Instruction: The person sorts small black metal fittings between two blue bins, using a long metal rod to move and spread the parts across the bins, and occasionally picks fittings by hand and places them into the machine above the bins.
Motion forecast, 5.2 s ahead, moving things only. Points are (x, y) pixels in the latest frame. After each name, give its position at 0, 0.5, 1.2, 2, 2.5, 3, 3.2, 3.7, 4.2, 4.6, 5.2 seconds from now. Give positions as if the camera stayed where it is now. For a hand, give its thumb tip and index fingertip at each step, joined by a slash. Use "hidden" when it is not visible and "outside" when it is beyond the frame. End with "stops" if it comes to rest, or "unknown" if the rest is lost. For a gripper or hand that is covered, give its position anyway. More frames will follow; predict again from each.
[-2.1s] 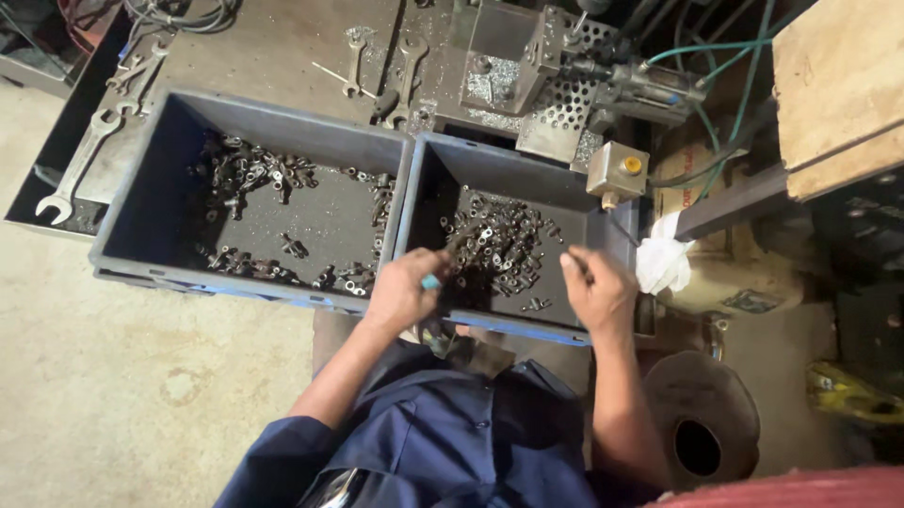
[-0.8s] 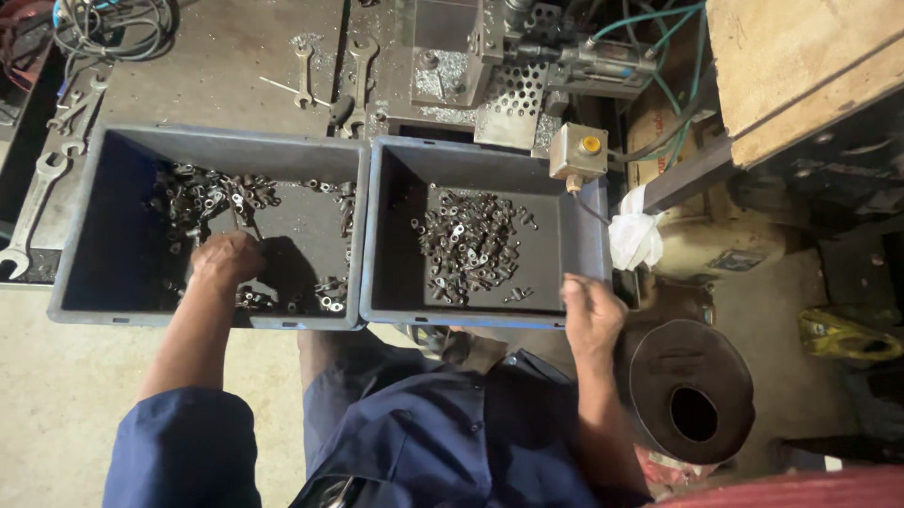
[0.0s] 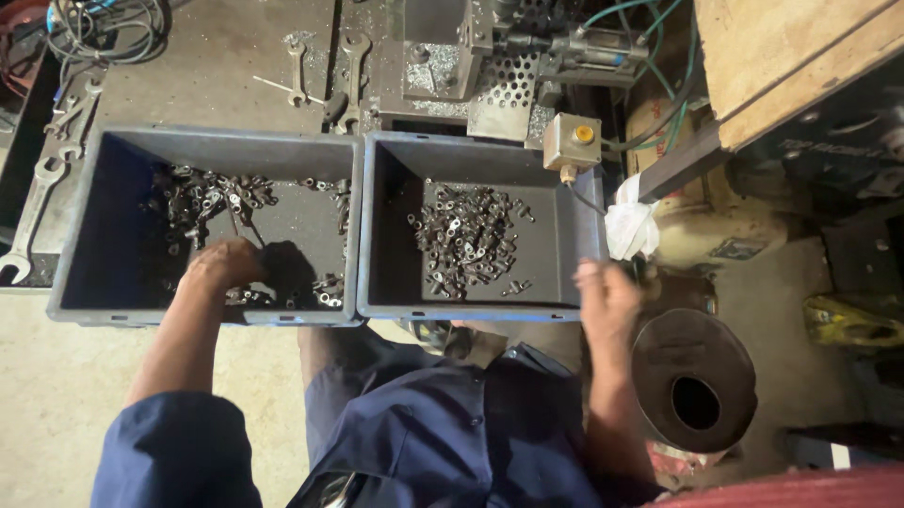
long metal rod with blue handle: (234, 231) (284, 209) (473, 221) (503, 47) (419, 275) (445, 258) (445, 258) (446, 255) (443, 262) (398, 261) (302, 244)
small black metal fitting: hidden (336, 257) (507, 280) (566, 261) (553, 225) (523, 63) (524, 50) hidden hidden hidden hidden
left hand: (260, 271)/(252, 266) (326, 267)/(329, 245) (450, 278)/(455, 200) (481, 59)/(482, 49) (419, 283)/(426, 254) (434, 309)/(439, 261) (437, 311)/(438, 261) (437, 311)/(439, 260) (431, 306)/(441, 258) (410, 269)/(413, 244) (301, 279)/(302, 273)
right hand: (588, 267)/(583, 263) (498, 273)/(495, 253) (519, 279)/(513, 267) (576, 271)/(579, 263) (570, 235)/(569, 225) (534, 49)/(536, 48) (534, 36)/(537, 37) (551, 122)/(565, 92) (589, 156)/(605, 124) (665, 236)/(718, 229) (566, 270)/(576, 254)

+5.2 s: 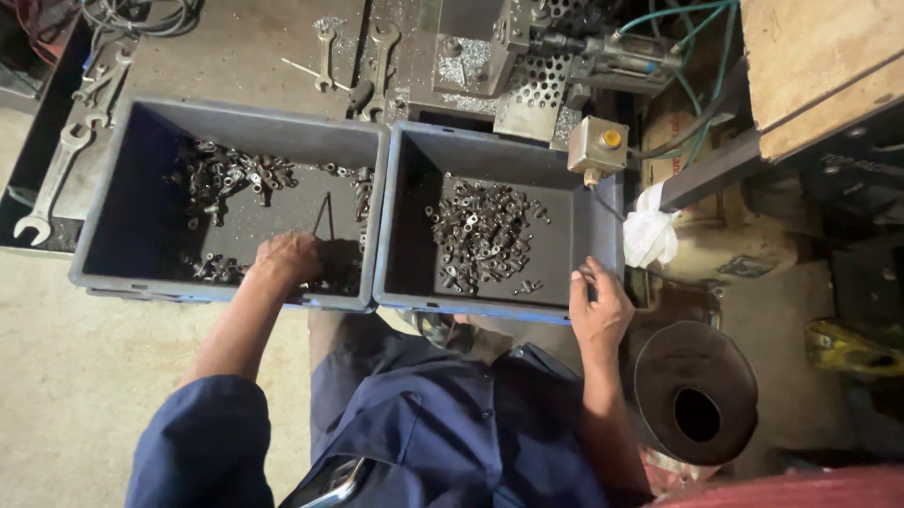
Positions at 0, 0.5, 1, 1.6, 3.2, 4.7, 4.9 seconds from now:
long metal rod with blue handle: (316, 229) (319, 227) (319, 215) (326, 177) (495, 23) (457, 248) (450, 251)
small black metal fitting: hidden hidden hidden (386, 239) (598, 250) hidden hidden
left hand: (313, 263)/(314, 258) (316, 272)/(316, 260) (327, 248)/(324, 242) (374, 230)/(365, 225) (488, 52)/(495, 36) (443, 295)/(455, 251) (437, 290)/(450, 251)
right hand: (579, 273)/(590, 259) (591, 272)/(603, 255) (567, 276)/(589, 251) (469, 266)/(480, 223) (596, 261)/(609, 253) (558, 104)/(576, 75) (601, 147)/(622, 122)

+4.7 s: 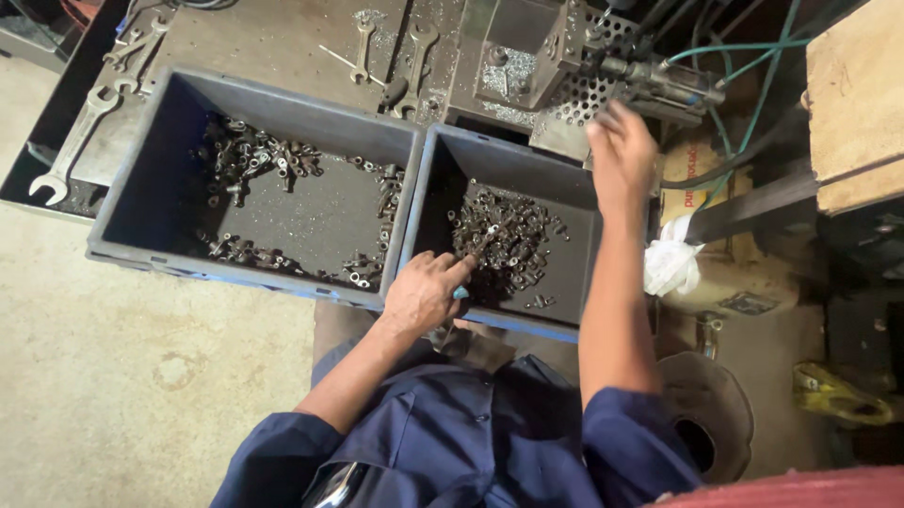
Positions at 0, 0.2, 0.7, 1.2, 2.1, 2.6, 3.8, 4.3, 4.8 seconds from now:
long metal rod with blue handle: (475, 255) (468, 258) (357, 196) (351, 217) (469, 208) (482, 232) (458, 247) (551, 77) (545, 61)
small black metal fitting: hidden hidden hidden hidden (487, 238) (565, 250) (647, 264) (619, 265) (609, 267)
left hand: (455, 301)/(472, 258) (450, 295)/(468, 257) (357, 222)/(357, 215) (357, 256)/(354, 247) (457, 277)/(471, 247) (455, 300)/(480, 238) (448, 266)/(461, 241) (548, 83)/(540, 68) (538, 75)/(534, 70)
right hand: (592, 125)/(613, 98) (630, 171)/(653, 149) (593, 238)/(633, 204) (581, 283)/(597, 262) (496, 245)/(488, 228) (579, 259)/(571, 243) (649, 282)/(659, 273) (620, 281)/(627, 274) (610, 285)/(619, 275)

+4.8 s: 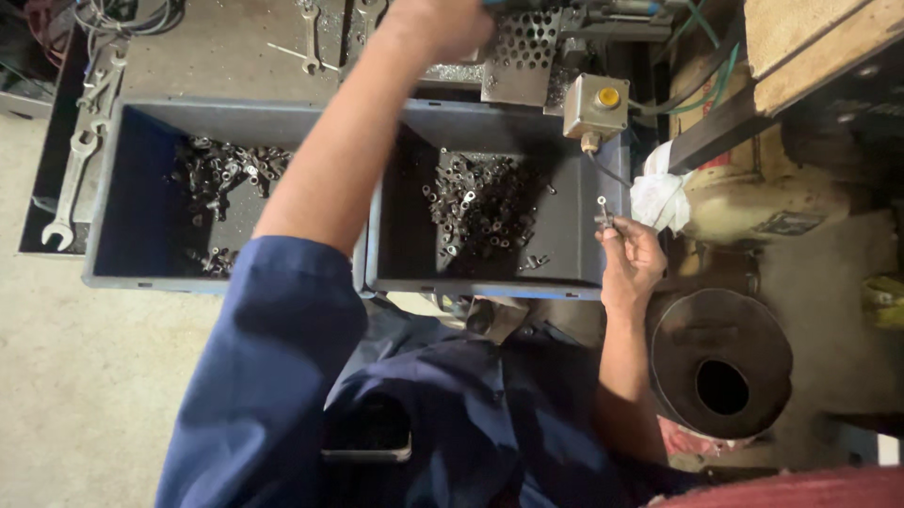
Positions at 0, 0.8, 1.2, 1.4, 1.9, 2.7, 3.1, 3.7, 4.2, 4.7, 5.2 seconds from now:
long metal rod with blue handle: (492, 4) (454, 241) (456, 240) (459, 236) (460, 231) (463, 238) (339, 171) (194, 132) (197, 121) (185, 129) (173, 138)
small black metal fitting: (605, 213) (545, 38) (546, 8) (550, 9) (549, 6) hidden hidden hidden hidden hidden hidden
left hand: (486, 21)/(482, 17) (446, 274)/(455, 234) (451, 281)/(456, 235) (452, 278)/(458, 231) (452, 278)/(458, 232) (456, 272)/(463, 231) (353, 181)/(344, 162) (221, 158)/(216, 146) (242, 147)/(238, 137) (237, 160)/(229, 151) (236, 161)/(210, 148)
right hand: (609, 232)/(617, 220) (560, 29)/(563, 29) outside outside/(564, 2) outside (623, 98)/(638, 78) (611, 150)/(649, 111) (621, 225)/(637, 211) (616, 230)/(630, 216) (607, 234)/(620, 220) (593, 239)/(605, 223)

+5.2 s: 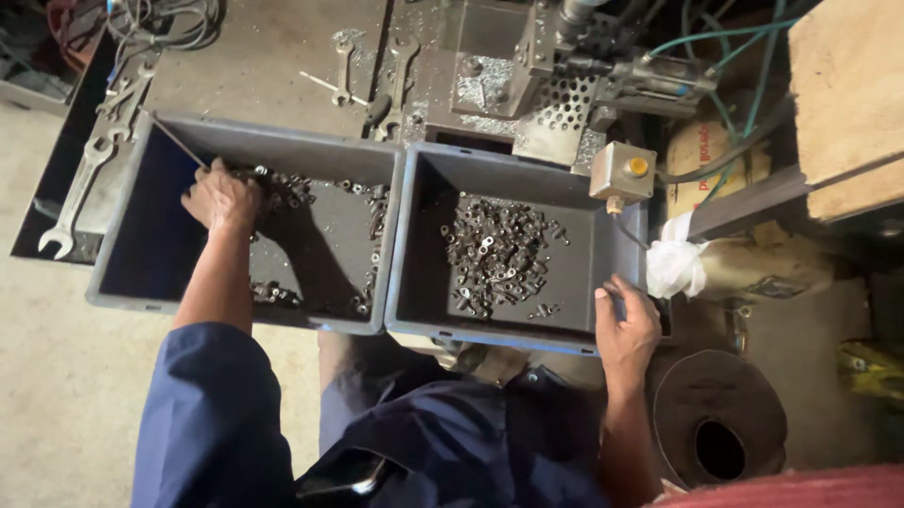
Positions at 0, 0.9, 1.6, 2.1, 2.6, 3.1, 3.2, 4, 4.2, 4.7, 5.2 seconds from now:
long metal rod with blue handle: (189, 152) (285, 192) (455, 213) (516, 127) (540, 95) (560, 70) (560, 64) (460, 286) (463, 283) (468, 275) (343, 170)
small black metal fitting: hidden hidden (486, 273) (577, 289) (568, 286) (567, 286) (568, 285) (568, 90) (570, 68) hidden hidden
left hand: (250, 181)/(225, 165) (317, 230)/(307, 227) (474, 290)/(480, 271) (499, 136)/(518, 111) (510, 93)/(510, 93) (533, 65)/(531, 63) (530, 80)/(531, 65) (450, 316)/(460, 275) (453, 318)/(462, 272) (453, 317)/(466, 273) (365, 199)/(356, 184)
right hand: (603, 292)/(615, 278) (594, 287)/(608, 273) (492, 286)/(489, 262) (586, 299)/(589, 290) (581, 296)/(580, 287) (580, 295)/(579, 287) (582, 295)/(580, 287) (579, 85)/(581, 79) (580, 55)/(584, 53) (586, 143)/(604, 114) (622, 188)/(655, 153)

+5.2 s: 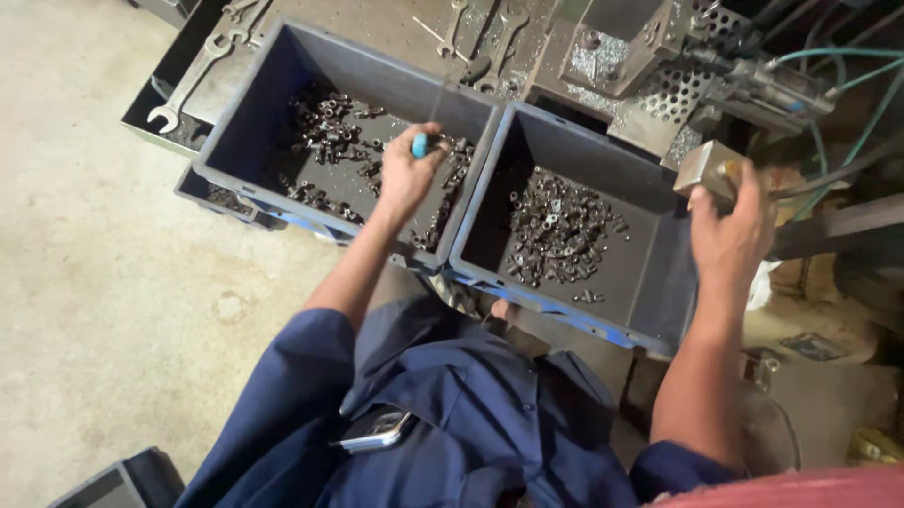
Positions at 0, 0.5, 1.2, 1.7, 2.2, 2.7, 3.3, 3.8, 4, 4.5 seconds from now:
long metal rod with blue handle: (434, 116) (420, 128) (406, 136) (409, 144) (486, 151) (549, 203) (580, 116) (664, 56) (663, 61) (521, 199)
small black metal fitting: hidden hidden hidden hidden (513, 228) (550, 267) (678, 285) (663, 285) (661, 284) (667, 220)
left hand: (447, 149)/(441, 133) (413, 172)/(409, 176) (407, 184)/(402, 182) (403, 194)/(405, 187) (490, 229)/(502, 219) (522, 264)/(550, 223) (570, 126)/(586, 110) (642, 45)/(637, 43) (632, 61)/(631, 49) (513, 207)/(524, 195)
right hand: (698, 196)/(743, 169) (644, 294)/(668, 281) (639, 289)/(656, 275) (634, 289)/(654, 275) (536, 253)/(543, 223) (553, 278)/(561, 252) (682, 290)/(692, 288) (669, 295)/(675, 293) (667, 296)/(673, 292) (680, 232)/(684, 220)

